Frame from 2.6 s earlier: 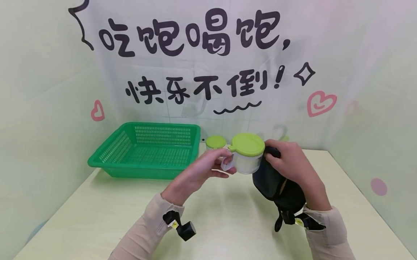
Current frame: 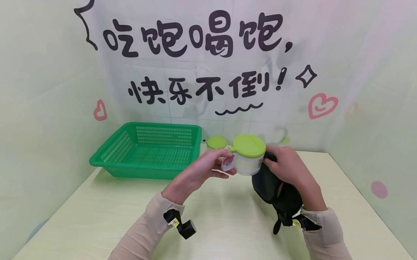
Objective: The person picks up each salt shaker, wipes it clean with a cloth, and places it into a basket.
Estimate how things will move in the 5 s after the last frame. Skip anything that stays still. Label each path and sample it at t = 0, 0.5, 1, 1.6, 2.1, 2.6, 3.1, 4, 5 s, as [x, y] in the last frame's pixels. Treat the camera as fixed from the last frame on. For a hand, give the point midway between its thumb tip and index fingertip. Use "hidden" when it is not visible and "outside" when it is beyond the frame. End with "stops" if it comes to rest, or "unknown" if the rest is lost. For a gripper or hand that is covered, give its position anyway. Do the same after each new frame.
green-lidded salt shaker: [248, 155] [251, 159] [250, 160] [250, 161] [253, 161] [255, 163] [257, 169] [256, 169] [260, 183]
black fabric pouch (wiping cloth): [276, 185] [276, 180] [276, 190] [277, 191] [278, 185] [277, 193] [278, 189] [277, 197] [278, 204]
left hand: [222, 159] [225, 163] [221, 163] [220, 161] [222, 161] [222, 160] [225, 164] [223, 163] [232, 172]
right hand: [257, 158] [261, 148] [255, 157] [256, 158] [258, 152] [256, 163] [257, 155] [256, 168] [248, 171]

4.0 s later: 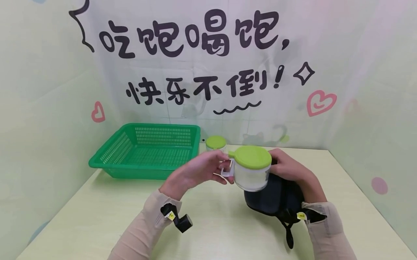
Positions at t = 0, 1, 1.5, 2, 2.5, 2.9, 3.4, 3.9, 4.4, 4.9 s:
green-lidded salt shaker: [251, 168] [256, 182] [257, 179] [258, 184] [257, 186] [253, 180] [252, 175] [243, 157] [226, 138] [204, 129]
black fabric pouch (wiping cloth): [274, 195] [274, 202] [272, 207] [275, 204] [276, 200] [270, 204] [266, 204] [268, 197] [269, 189] [271, 185]
left hand: [219, 162] [228, 171] [226, 171] [230, 174] [229, 175] [221, 169] [218, 166] [208, 156] [196, 143] [182, 136]
right hand: [253, 166] [245, 169] [249, 178] [245, 169] [245, 164] [241, 168] [247, 173] unknown

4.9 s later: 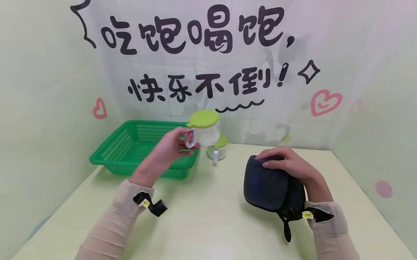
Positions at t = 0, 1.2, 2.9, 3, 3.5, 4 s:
green-lidded salt shaker: [205, 128] [147, 137] [143, 141] stops
black fabric pouch (wiping cloth): [273, 186] [274, 186] [282, 181] stops
left hand: [183, 135] [138, 132] [139, 129] [151, 127] [211, 148] [211, 157]
right hand: [253, 162] [254, 161] [262, 155] [262, 154] stops

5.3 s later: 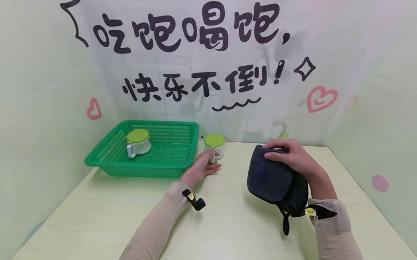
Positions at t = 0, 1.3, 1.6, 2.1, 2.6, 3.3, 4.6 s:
green-lidded salt shaker: [215, 146] [221, 147] [227, 142] [240, 140] [246, 140] stops
black fabric pouch (wiping cloth): [277, 179] [275, 179] [274, 179] [271, 180] [270, 182] [272, 189] [270, 184]
left hand: [211, 153] [213, 150] [217, 146] [226, 147] [231, 151] stops
right hand: [258, 152] [256, 153] [254, 153] [246, 154] [242, 157] [243, 167] [245, 156]

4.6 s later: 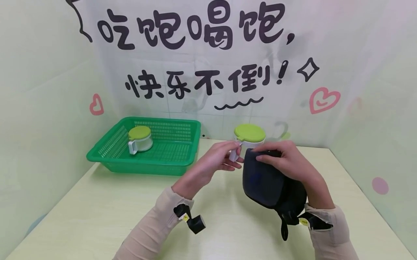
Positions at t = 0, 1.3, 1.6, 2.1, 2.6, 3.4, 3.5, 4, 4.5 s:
right hand: [248, 155] [246, 164] [249, 157] [250, 156] [246, 164] [248, 158] [250, 155] [250, 150] [246, 160]

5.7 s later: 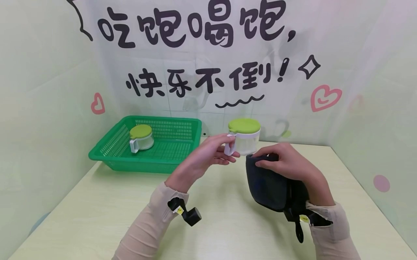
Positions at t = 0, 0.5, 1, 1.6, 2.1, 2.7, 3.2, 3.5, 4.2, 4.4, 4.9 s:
black fabric pouch (wiping cloth): [276, 186] [278, 181] [270, 171] [274, 169] [273, 175] [273, 174] [267, 178] [274, 177] [276, 180] stops
left hand: [230, 141] [230, 146] [230, 145] [230, 144] [229, 144] [225, 141] [224, 139] [224, 142] [223, 146] [224, 149] [218, 148]
right hand: [248, 161] [252, 154] [254, 146] [260, 142] [252, 146] [254, 144] [244, 150] [253, 147] [254, 149] stops

